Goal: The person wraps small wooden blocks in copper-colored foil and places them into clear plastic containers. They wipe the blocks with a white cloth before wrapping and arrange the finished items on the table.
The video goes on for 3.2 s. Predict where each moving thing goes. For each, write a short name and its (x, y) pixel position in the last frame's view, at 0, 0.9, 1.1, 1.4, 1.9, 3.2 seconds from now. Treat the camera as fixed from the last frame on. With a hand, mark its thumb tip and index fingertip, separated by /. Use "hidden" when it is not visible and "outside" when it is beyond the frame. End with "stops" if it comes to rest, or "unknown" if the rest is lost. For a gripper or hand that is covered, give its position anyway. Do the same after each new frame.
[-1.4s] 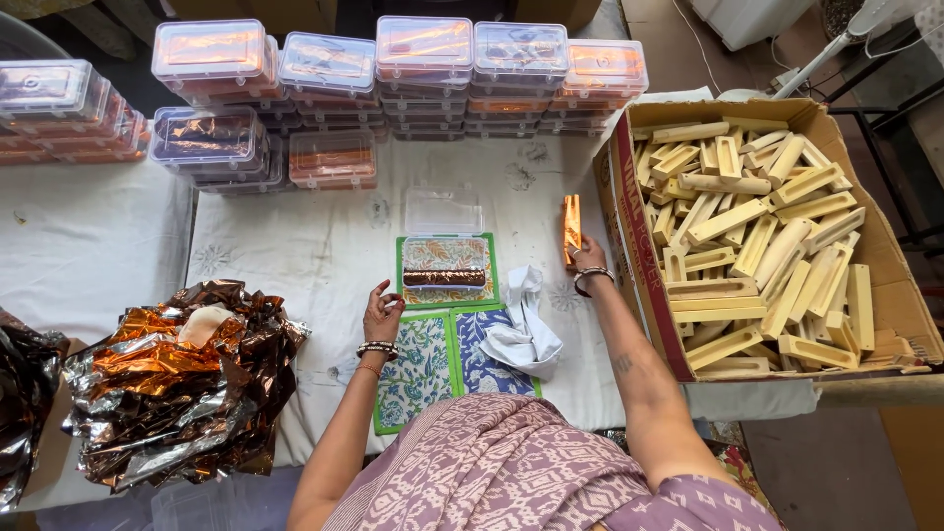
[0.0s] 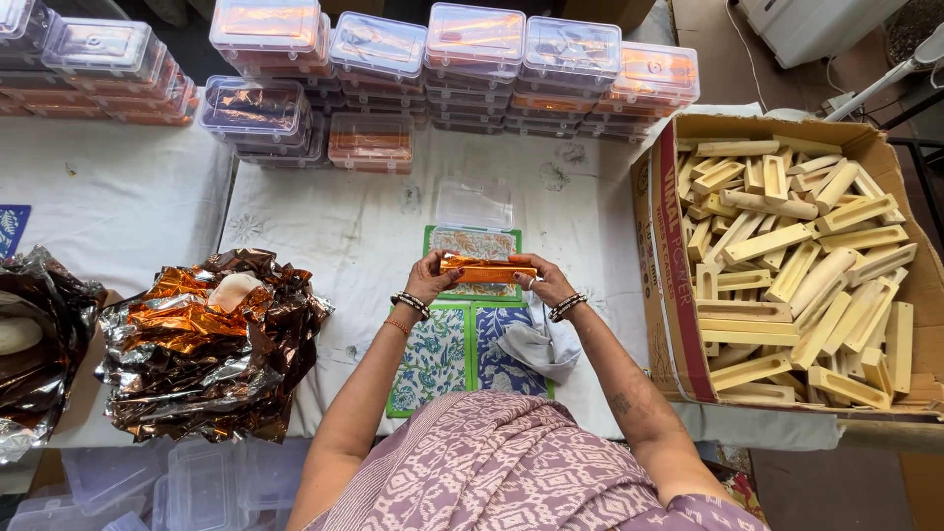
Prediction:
copper foil-wrapped block: (487, 271) (486, 235) (478, 240) (475, 241) (471, 242) (477, 249)
left hand: (461, 268)/(457, 257) (424, 260)/(411, 253) (419, 278)/(408, 271) (412, 285)/(408, 271) (413, 285)/(411, 273) (428, 269)/(424, 258)
right hand: (513, 276)/(508, 255) (507, 246)/(508, 231) (503, 242)/(507, 232) (499, 239)/(504, 227) (502, 242)/(509, 233) (514, 264)/(529, 249)

